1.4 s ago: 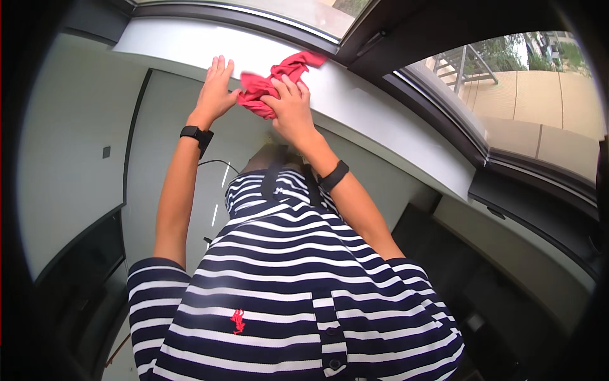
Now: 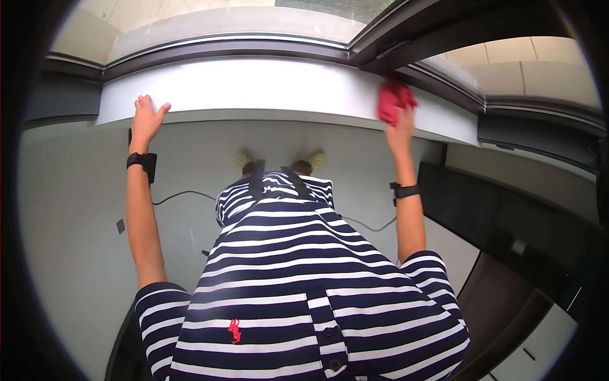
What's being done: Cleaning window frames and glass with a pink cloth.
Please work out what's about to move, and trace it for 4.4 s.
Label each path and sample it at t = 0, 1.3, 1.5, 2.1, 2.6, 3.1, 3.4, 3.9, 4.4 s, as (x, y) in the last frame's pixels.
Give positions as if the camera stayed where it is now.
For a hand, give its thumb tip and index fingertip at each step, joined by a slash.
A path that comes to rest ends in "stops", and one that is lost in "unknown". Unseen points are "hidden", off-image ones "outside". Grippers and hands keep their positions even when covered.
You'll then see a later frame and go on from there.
pink cloth: (395, 100) (346, 83) (248, 80) (439, 116) (405, 97) (563, 89) (569, 67) (520, 69) hidden
left hand: (168, 103)/(147, 96) (177, 105)/(156, 96) (174, 103)/(153, 93) (194, 101)/(174, 92) (203, 100)/(177, 95) (204, 105)/(185, 107) (208, 105)/(183, 102) (211, 106)/(185, 100) (290, 64)/(287, 51)
right hand: (389, 123)/(394, 108) (330, 96)/(340, 81) (249, 110)/(243, 90) (420, 118)/(429, 113) (410, 108)/(415, 98) (553, 78)/(565, 83) (560, 66)/(574, 73) (520, 68)/(522, 64) unknown

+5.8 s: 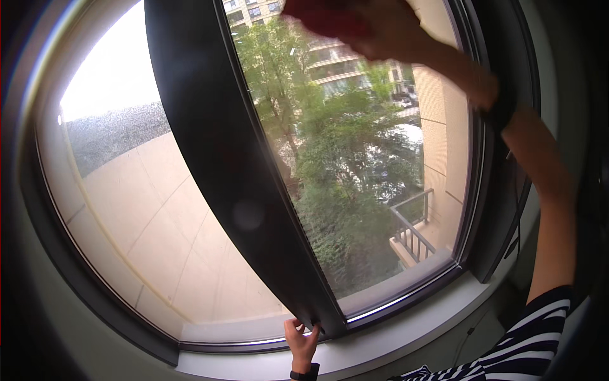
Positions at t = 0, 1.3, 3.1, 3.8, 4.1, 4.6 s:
pink cloth: (328, 17) (270, 3) (477, 95) (471, 199) (464, 228) (395, 304)
left hand: (320, 324)/(303, 321) (320, 324)/(302, 318) (311, 329)/(306, 331) outside outside outside
right hand: (335, 40)/(322, 25) (289, 23)/(276, 5) (470, 71)/(468, 66) unknown

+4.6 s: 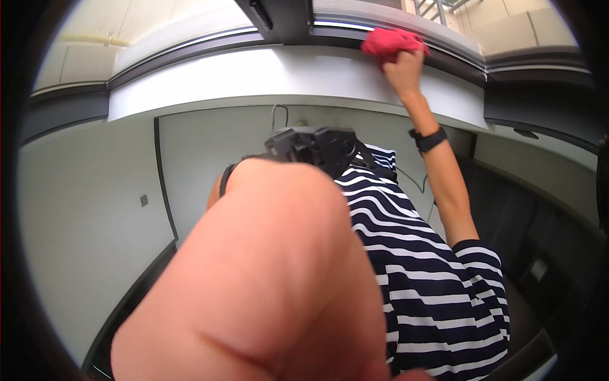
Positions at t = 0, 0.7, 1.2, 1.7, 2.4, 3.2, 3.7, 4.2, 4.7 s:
pink cloth: (392, 44) (466, 70) (439, 62) (422, 57) (346, 48) outside outside outside hidden
left hand: outside (203, 37)/(178, 20) (287, 8)/outside (264, 7)/(258, 7) (256, 6)/(251, 7) (262, 20)/(273, 8) (252, 29)/(251, 12) (259, 16)/outside (264, 46)/(276, 4)
right hand: (395, 58)/(395, 42) (458, 79)/(458, 70) (426, 72)/(433, 53) (413, 71)/(414, 49) (345, 66)/(339, 48) outside outside outside unknown

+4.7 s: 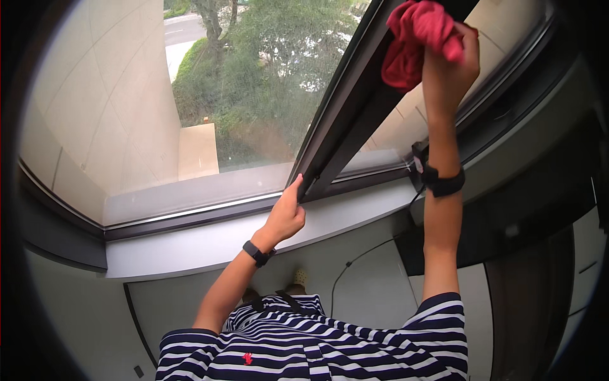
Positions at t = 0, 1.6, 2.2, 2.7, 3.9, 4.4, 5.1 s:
pink cloth: (417, 40) outside outside hidden (348, 92) (276, 208) (189, 225)
left hand: (297, 207)/(299, 176) (310, 188)/(301, 164) (312, 193)/(297, 168) (315, 189)/(303, 166) (211, 232)/(205, 211) (181, 273)/(161, 259) (137, 272)/(116, 258)
right hand: (418, 37)/(437, 31) outside outside unknown

